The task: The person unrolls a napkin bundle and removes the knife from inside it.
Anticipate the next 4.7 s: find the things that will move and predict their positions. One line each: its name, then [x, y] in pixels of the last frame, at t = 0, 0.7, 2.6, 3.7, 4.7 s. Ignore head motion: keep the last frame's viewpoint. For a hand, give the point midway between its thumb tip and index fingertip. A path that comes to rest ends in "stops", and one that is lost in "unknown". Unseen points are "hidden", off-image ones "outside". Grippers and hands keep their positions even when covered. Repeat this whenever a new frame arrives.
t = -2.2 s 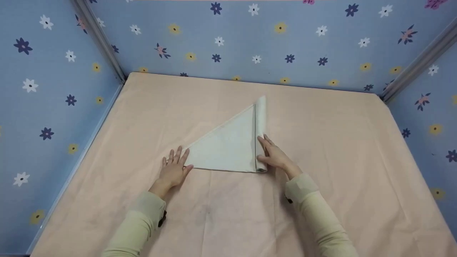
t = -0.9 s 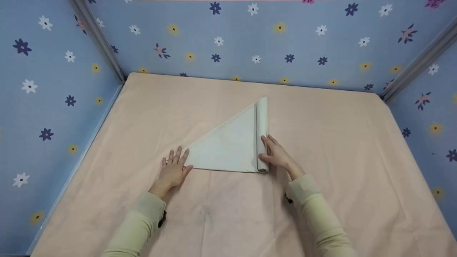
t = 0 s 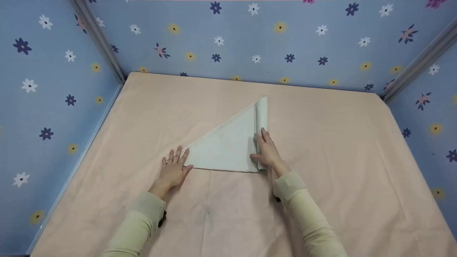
right hand: [247, 141] [250, 142] [259, 142] [265, 142] [268, 142]

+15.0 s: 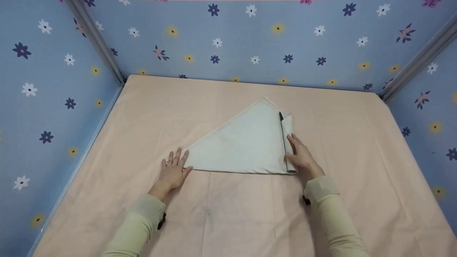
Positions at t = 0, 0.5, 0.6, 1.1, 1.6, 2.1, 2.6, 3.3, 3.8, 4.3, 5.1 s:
dark-bladed knife: [281, 116] [283, 117] [283, 117] [286, 117] [289, 119] stops
right hand: [281, 141] [284, 140] [284, 140] [288, 141] [292, 141] [293, 142] [289, 138] [281, 136] [281, 140] [283, 140] [288, 140]

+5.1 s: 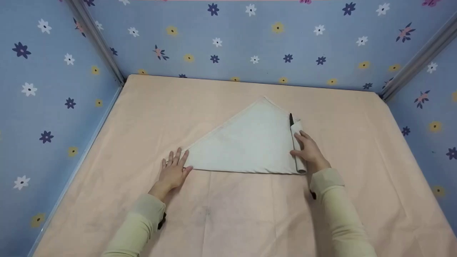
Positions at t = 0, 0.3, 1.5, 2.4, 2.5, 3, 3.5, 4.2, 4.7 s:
dark-bladed knife: [291, 120] [292, 120] [296, 121] [302, 123] stops
right hand: [288, 139] [290, 139] [297, 139] [305, 139] [305, 140] [305, 140] [300, 138] [294, 142] [294, 145]

